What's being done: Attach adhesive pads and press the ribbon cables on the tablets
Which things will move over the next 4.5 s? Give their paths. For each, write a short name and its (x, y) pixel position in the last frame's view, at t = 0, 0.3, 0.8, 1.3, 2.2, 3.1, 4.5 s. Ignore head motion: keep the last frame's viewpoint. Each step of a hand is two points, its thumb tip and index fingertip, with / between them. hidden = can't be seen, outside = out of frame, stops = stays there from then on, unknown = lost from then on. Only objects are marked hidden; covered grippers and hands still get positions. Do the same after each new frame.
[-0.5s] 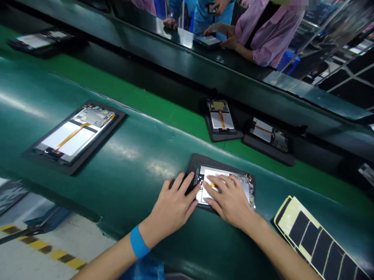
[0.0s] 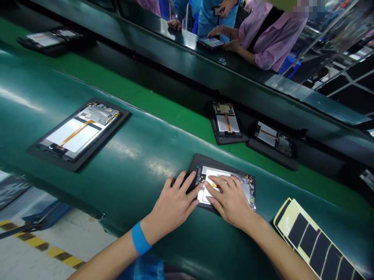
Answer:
open tablet with orange ribbon cable on black foam tray: (224, 187) (224, 188) (222, 188) (224, 191) (227, 197) (220, 194) (224, 191)
left hand: (197, 197)/(203, 184) (196, 198)/(204, 185) (194, 202)/(204, 180) (179, 195)/(191, 161) (181, 185)/(194, 160) (193, 201)/(199, 192) (201, 199)/(204, 179)
right hand: (210, 197)/(205, 187) (211, 197)/(205, 185) (216, 189)/(212, 181) (208, 185)/(207, 184) (207, 177)/(206, 181) (205, 185)/(207, 189) (236, 204)/(235, 186)

